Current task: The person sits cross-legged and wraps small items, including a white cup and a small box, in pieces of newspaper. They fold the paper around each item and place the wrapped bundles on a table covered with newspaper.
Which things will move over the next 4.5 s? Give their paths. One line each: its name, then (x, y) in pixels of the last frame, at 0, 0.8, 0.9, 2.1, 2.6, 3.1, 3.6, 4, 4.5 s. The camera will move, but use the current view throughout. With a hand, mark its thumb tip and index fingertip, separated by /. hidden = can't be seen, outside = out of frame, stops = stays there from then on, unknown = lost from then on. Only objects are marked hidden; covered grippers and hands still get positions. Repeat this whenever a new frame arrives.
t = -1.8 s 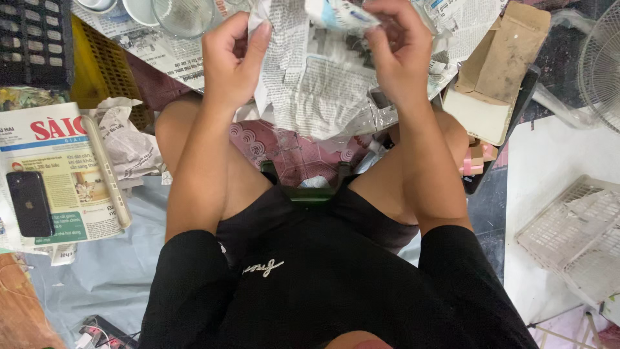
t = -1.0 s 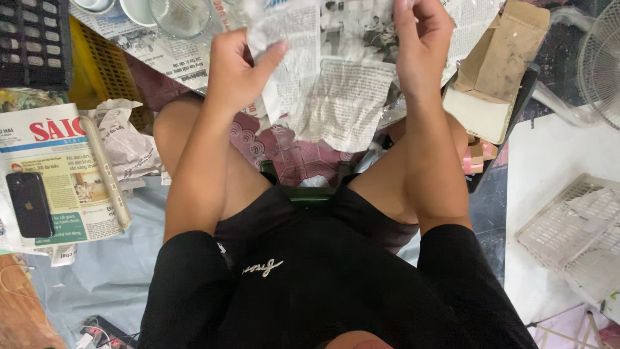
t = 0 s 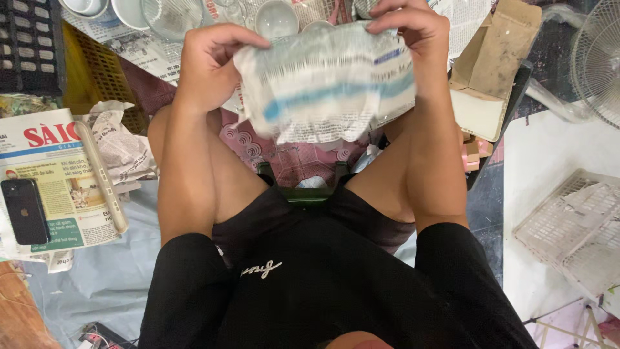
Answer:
newspaper sheet with blue stripe: (325, 80) (311, 63) (310, 63) (320, 110) (306, 102) (293, 54) (302, 55) (303, 59) (310, 90)
left hand: (256, 55)/(261, 46) (265, 33)/(247, 7) (260, 36)/(247, 10) (307, 91)/(299, 78) (286, 94)/(280, 60) (270, 53)/(269, 45) (266, 47)/(269, 61) (266, 61)/(271, 46) (250, 67)/(268, 70)
right hand: (365, 47)/(372, 29) (363, 31)/outside (356, 32)/outside (339, 55)/(336, 48) (328, 84)/(332, 69) (339, 68)/outside (339, 48)/(331, 46) (340, 55)/(339, 41) (370, 68)/(349, 68)

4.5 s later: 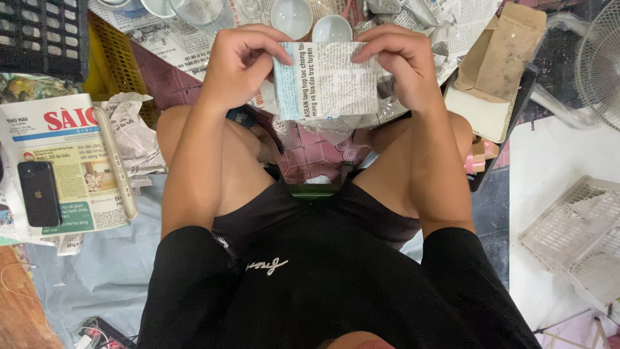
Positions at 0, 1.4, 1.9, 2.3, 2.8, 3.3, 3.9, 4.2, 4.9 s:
newspaper sheet with blue stripe: (325, 80) (332, 77) (313, 87) (322, 54) (316, 50) (322, 56) (326, 61) (332, 71) (328, 60)
left hand: (269, 57)/(286, 60) (287, 48)/(280, 46) (307, 71)/(295, 66) (301, 45)/(291, 42) (301, 44)/(282, 56) (299, 52)/(300, 45) (299, 51)/(303, 38) (288, 58)/(310, 53) (308, 51)/(307, 40)
right hand: (384, 60)/(364, 59) (371, 37)/(370, 37) (333, 77)/(335, 62) (342, 71)/(359, 15) (329, 65)/(330, 40) (344, 50)/(346, 43) (346, 49)/(350, 31) (352, 53)/(351, 45) (368, 55)/(348, 50)

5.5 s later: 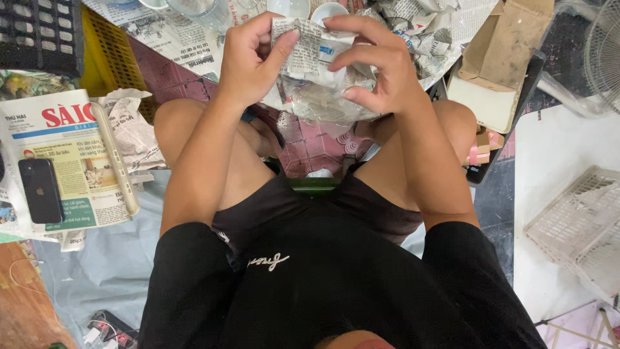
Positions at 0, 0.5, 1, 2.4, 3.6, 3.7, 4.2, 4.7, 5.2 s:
left hand: (294, 35)/(295, 30) (297, 35)/(291, 37) (303, 43)/(301, 40) (306, 46)/(303, 38) (289, 72)/(305, 64) (294, 66)/(303, 48) (310, 60)/(308, 52) (311, 56)/(295, 39) (299, 61)/(308, 52)
right hand: (343, 93)/(335, 66) (348, 51)/(388, 26) (335, 42)/outside (328, 55)/(332, 21) (330, 53)/(334, 38) (333, 54)/(340, 25) (327, 55)/(324, 43) (325, 56)/(326, 41) (339, 56)/(322, 42)

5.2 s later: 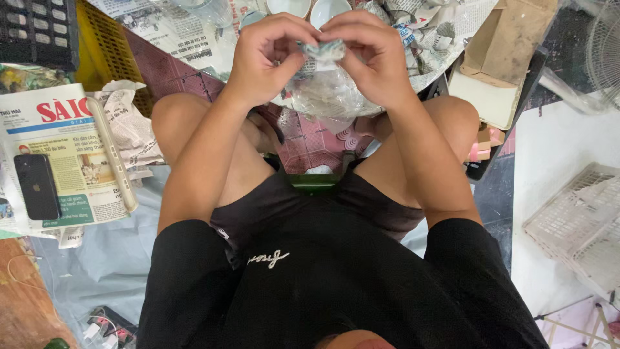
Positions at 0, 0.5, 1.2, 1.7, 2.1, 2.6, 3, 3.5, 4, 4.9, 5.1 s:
newspaper sheet with blue stripe: (324, 50) (315, 57) (316, 46) (315, 47) (315, 53) (259, 84) hidden hidden hidden hidden hidden
left hand: (300, 57)/(309, 48) (297, 52)/(310, 61) (311, 46)/(306, 33) (313, 45)/(307, 35) (312, 52)/(306, 44) (261, 86)/(251, 71) unknown
right hand: (342, 53)/(325, 38) (326, 60)/(322, 51) (323, 50)/(320, 33) (330, 41)/(325, 32) (331, 44)/(327, 37) (304, 74)/(303, 17) (238, 152)/(208, 104) (311, 79)/(297, 48) outside outside outside

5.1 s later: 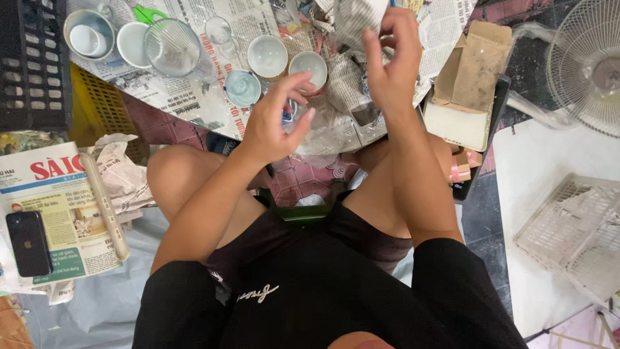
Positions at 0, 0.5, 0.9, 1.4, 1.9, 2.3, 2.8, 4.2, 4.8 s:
crumpled newspaper sheet with black-and-white photo: (358, 19) (278, 67) (283, 70) (288, 83) (284, 78) (263, 66) (266, 57) (245, 67) (256, 76)
white ceramic cup: hidden hidden hidden hidden hidden (277, 80) (280, 75) (308, 68) (312, 60)
left hand: (310, 113)/(307, 73) (248, 79)/(271, 61) (262, 78)/(275, 58) (265, 81)/(281, 61) (255, 72)/(282, 60) (234, 69)/(260, 54) (249, 84)/(277, 76) (205, 59)/(191, 39) (216, 62)/(205, 42)
right hand: (367, 33)/(377, 31) (298, 103)/(303, 98) (306, 86)/(303, 60) (322, 72)/(319, 59) (319, 67)/(323, 63) (308, 94)/(313, 95) (306, 78)/(317, 79) (334, 61)/(335, 52) (324, 60)/(334, 54)

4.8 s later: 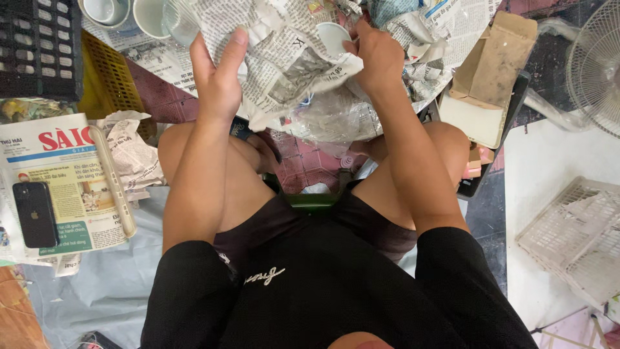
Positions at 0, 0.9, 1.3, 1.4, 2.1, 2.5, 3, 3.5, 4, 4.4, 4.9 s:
crumpled newspaper sheet with black-and-white photo: (276, 56) (319, 87) (328, 88) (334, 89) (316, 58) (321, 68) (325, 68) (334, 94) (323, 83) (325, 85) (319, 55)
left hand: (237, 37)/(225, 16) (322, 84)/(312, 36) (322, 71)/(318, 22) (319, 65)/(313, 24) (272, 35)/(272, 24) (285, 43)/(281, 30) (287, 54)/(288, 44) (284, 64)/(289, 65) (273, 84)/(292, 63) (301, 66)/(295, 53) (293, 56)/(292, 45)
right hand: (345, 44)/(356, 39) (342, 57)/(339, 39) (376, 34)/(361, 52) (381, 34)/(364, 52) (374, 32)/(372, 54) (355, 54)/(356, 41) (362, 42)/(367, 30) (379, 49)/(369, 54) (359, 56)/(361, 44) (353, 52)/(365, 26) (355, 47)/(351, 46)

